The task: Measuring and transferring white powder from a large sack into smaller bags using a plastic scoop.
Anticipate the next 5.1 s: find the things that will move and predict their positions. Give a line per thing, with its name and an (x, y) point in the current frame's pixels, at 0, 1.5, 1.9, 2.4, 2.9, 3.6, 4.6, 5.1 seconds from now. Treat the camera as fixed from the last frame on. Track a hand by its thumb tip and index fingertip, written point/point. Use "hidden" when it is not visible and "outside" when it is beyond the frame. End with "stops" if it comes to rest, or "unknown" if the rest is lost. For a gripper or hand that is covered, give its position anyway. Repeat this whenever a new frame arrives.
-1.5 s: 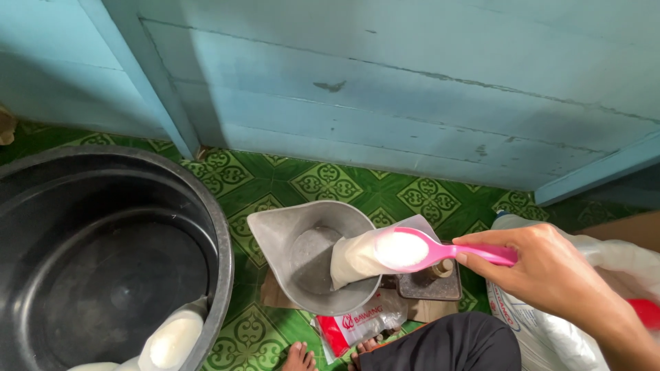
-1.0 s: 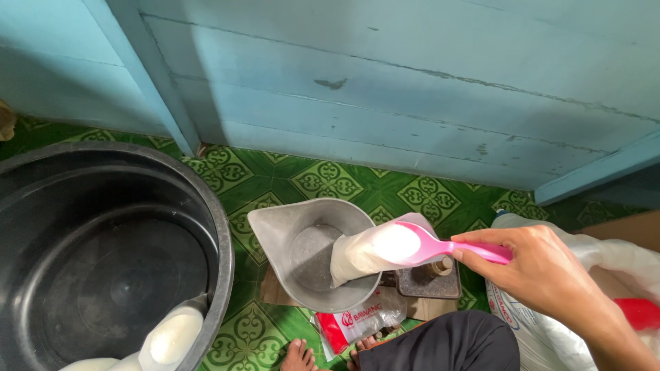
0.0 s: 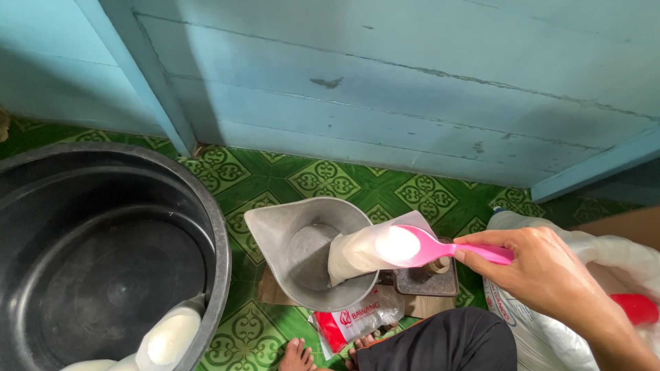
right hand: (465, 259)/(469, 249) (458, 265)/(460, 246) (460, 263)/(464, 250) (464, 260)/(473, 257) (470, 262)/(478, 259) (470, 262)/(480, 252) (457, 249)/(466, 250) (450, 255)/(460, 241)

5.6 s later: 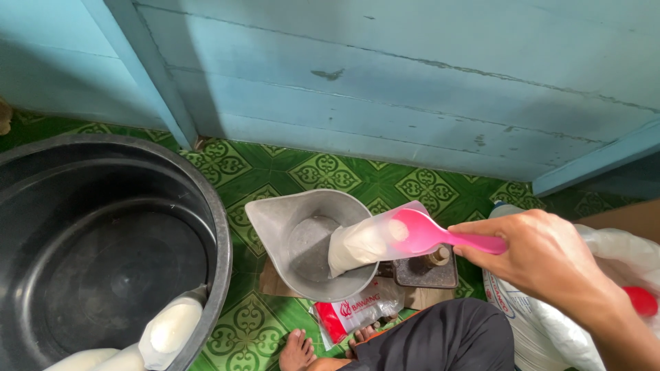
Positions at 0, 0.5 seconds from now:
pink plastic spoon: (440, 236) (426, 240)
right hand: (460, 251)/(463, 232) (451, 258)/(446, 243)

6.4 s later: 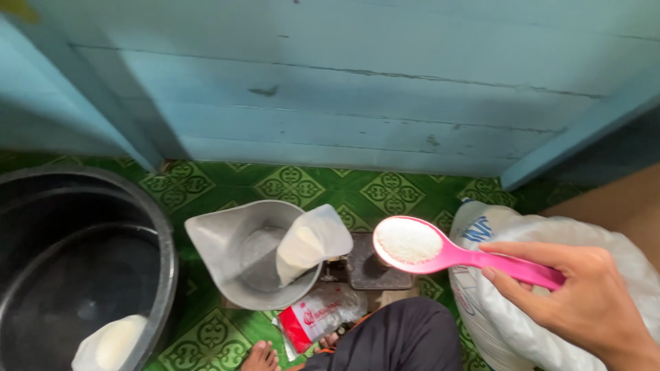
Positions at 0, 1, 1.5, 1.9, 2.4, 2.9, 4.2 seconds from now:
pink plastic spoon: (454, 256) (327, 228) (317, 229) (319, 231) (327, 227) (337, 225) (324, 227)
right hand: (492, 281)/(493, 252) (349, 237)/(351, 219) (338, 240)/(341, 222) (341, 241)/(344, 223) (350, 239)/(352, 220) (363, 239)/(366, 216) (341, 238)/(344, 221)

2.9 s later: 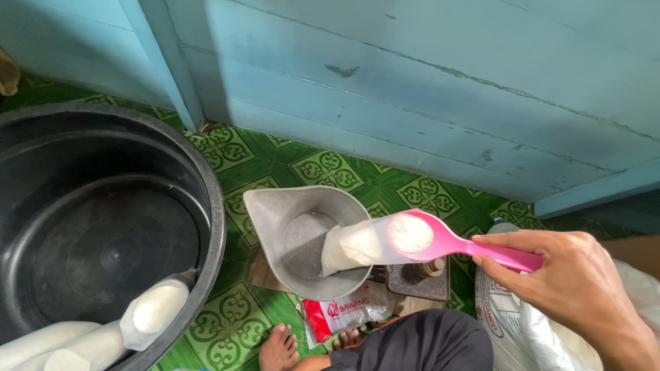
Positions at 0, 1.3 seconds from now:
pink plastic spoon: (455, 244) (441, 244)
right hand: (490, 266)/(491, 242) (466, 261)/(464, 242)

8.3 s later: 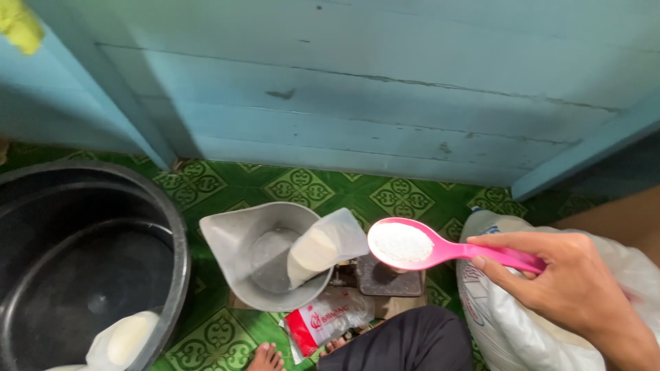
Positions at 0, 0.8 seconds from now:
pink plastic spoon: (447, 250) (361, 229)
right hand: (481, 266)/(482, 243) (386, 238)/(390, 220)

